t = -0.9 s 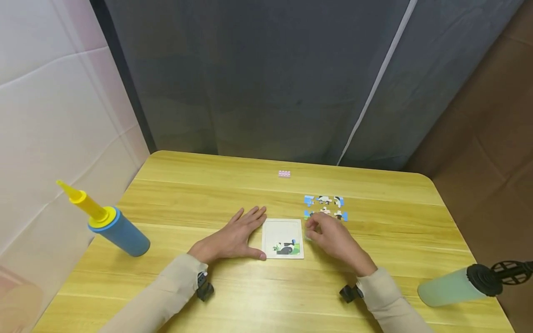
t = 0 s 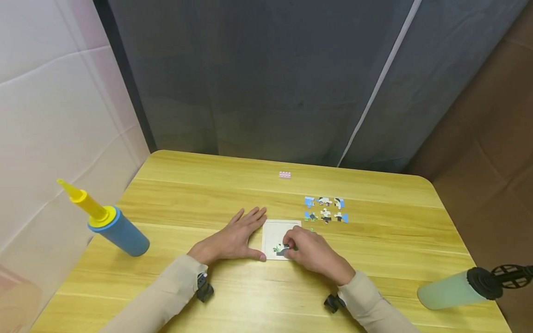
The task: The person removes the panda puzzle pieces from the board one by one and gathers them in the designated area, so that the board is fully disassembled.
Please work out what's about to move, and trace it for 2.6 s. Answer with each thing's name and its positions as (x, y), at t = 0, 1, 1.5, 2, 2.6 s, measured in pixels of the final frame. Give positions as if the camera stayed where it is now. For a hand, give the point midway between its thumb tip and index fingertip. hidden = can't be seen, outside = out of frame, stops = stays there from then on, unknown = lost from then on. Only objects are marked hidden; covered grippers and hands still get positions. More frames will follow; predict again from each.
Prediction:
black and white panda puzzle piece: (281, 250) (281, 250) (281, 251) (288, 244) (326, 230)
right hand: (273, 249) (273, 248) (274, 251) (281, 241) (318, 227)

